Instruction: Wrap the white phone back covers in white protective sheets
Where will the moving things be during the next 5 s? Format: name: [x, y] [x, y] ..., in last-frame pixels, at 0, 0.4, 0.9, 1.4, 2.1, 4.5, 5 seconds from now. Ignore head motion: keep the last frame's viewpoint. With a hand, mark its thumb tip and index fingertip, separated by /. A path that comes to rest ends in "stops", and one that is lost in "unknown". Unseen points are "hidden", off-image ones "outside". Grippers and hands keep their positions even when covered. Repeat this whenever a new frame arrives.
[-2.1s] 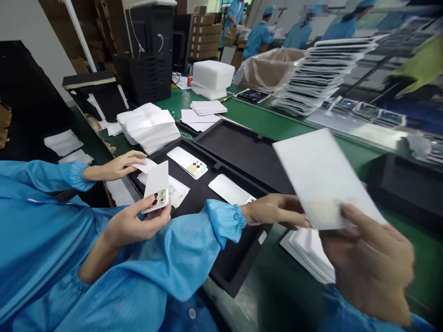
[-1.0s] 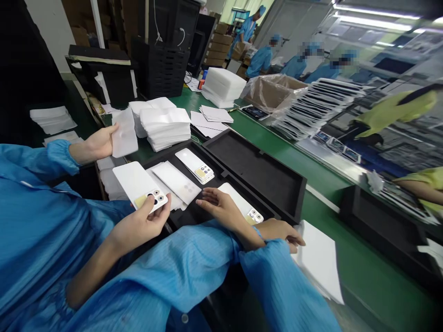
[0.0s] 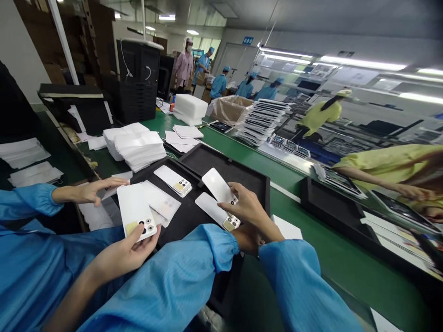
white phone back cover: [219, 188] [255, 185] [246, 183] [282, 193] outside [370, 204] [309, 212]
white protective sleeve: [287, 229] [287, 229] [287, 229] [287, 229] [287, 229] hidden [246, 174]
left hand: [135, 237]/[151, 226] [131, 231]/[151, 219] [156, 223]/[155, 210] [265, 233]/[268, 239] [292, 257]/[298, 253] unknown
right hand: [220, 203]/[224, 186] [252, 200]/[269, 182] [251, 194]/[247, 187] [291, 197]/[270, 192] [425, 246]/[436, 234] [331, 232]/[347, 203] [300, 232]/[319, 211]

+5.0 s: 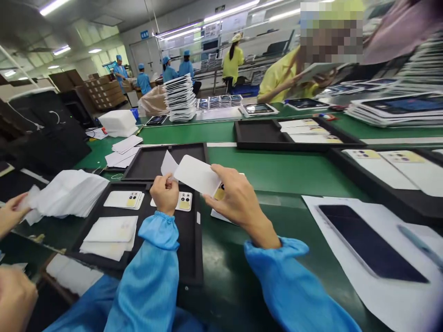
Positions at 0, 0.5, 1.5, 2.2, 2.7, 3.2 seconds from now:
white phone back cover: [199, 177] [196, 181] [194, 174] [171, 189] [172, 186] [175, 184]
white protective sleeve: [169, 166] [169, 172] hidden [151, 183] [164, 182] [173, 182]
right hand: [210, 192]/[210, 169] [206, 193]/[202, 175] [199, 192]/[205, 168] [181, 208]/[186, 183] [184, 204]/[188, 183] [192, 198]/[195, 177]

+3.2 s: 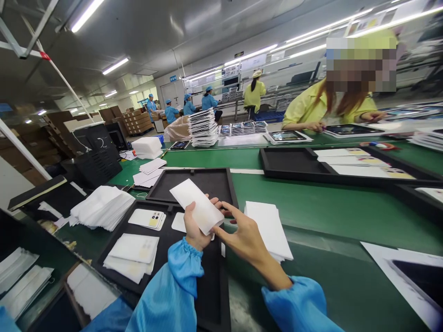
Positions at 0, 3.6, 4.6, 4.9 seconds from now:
white protective sleeve: [197, 206] [127, 259] stops
white protective sleeve: [269, 229] [237, 237] [261, 224] [232, 216]
left hand: [196, 202]/[206, 196] [232, 223]/[236, 224] [235, 215]/[234, 227] [232, 215]/[239, 227]
right hand: [217, 224]/[219, 203] [229, 216]/[229, 217] [271, 221]/[267, 224] [240, 235]/[239, 239]

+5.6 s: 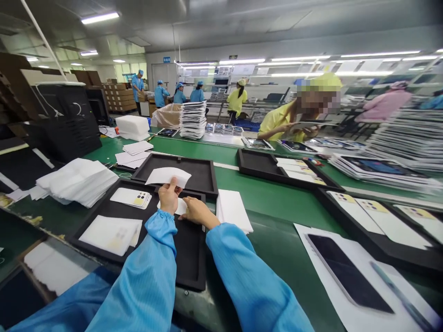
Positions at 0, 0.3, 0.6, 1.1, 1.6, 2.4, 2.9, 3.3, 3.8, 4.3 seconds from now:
white phone back cover: [177, 207] [179, 203] [210, 187] [205, 187] [206, 186] [200, 186] [186, 193] [181, 194] [189, 191] [189, 188]
white protective sleeve: [168, 176] [169, 176] [167, 176] [169, 175] [168, 175] [187, 174] [176, 182] [169, 184] [185, 187] [187, 185]
left hand: [177, 175]/[175, 181] [174, 174]/[174, 182] [169, 173]/[171, 181] [172, 173]/[172, 179] [172, 172]/[172, 179] [195, 185]/[193, 185] [176, 180]/[184, 173] [163, 178]/[173, 174] [178, 179]/[192, 177] [192, 187]/[197, 178]
right hand: [181, 217]/[182, 206] [181, 212]/[182, 198] [211, 199]/[220, 191] [207, 200]/[214, 190] [207, 199]/[215, 191] [203, 201]/[210, 192] [188, 209]/[194, 198] [195, 213]/[197, 195] [198, 202]/[202, 192] [209, 191]/[209, 191]

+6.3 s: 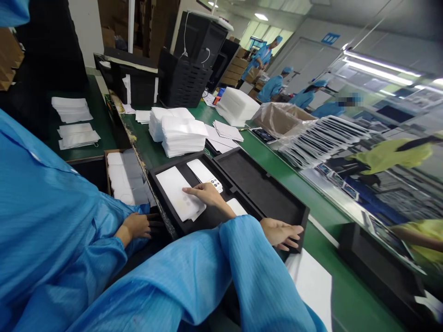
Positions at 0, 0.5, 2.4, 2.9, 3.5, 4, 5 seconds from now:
white protective sleeve: [180, 192] [184, 184] [200, 192] stops
white protective sleeve: [313, 284] [313, 284] [313, 284] [313, 284] [313, 284] [313, 284] [325, 279]
right hand: [182, 190]/[195, 195] [195, 194]/[195, 188] [275, 223]/[270, 217] [305, 288]/[302, 275] [307, 285]/[308, 275] [320, 285]/[306, 276] [356, 297]/[351, 286]

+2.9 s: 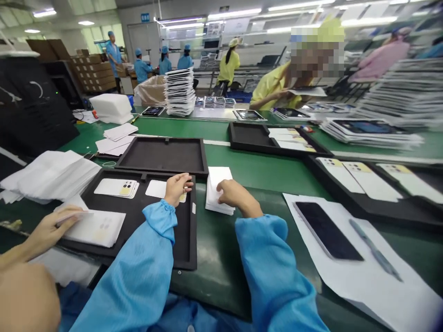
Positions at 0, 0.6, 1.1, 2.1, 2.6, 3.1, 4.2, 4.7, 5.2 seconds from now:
white phone back cover: [161, 190] [161, 190] [161, 190] [161, 190] [161, 190] [173, 191] [166, 193] [168, 193] [191, 159]
white protective sleeve: [219, 188] [219, 188] [219, 188] [224, 185] [186, 169] [149, 163] [148, 163] [142, 164] [136, 164]
left hand: [190, 174]/[189, 175] [192, 174]/[191, 175] [191, 174]/[191, 175] [193, 173]/[193, 177] [196, 171]/[198, 177] [159, 158]/[156, 162] [165, 160]/[158, 154] unknown
right hand: [221, 201]/[217, 194] [219, 199]/[217, 192] [221, 193]/[215, 194] [231, 183]/[226, 181] [207, 183]/[198, 184] [177, 193]/[176, 186] [169, 201]/[171, 185] [167, 202]/[170, 191] [187, 174]/[199, 157]

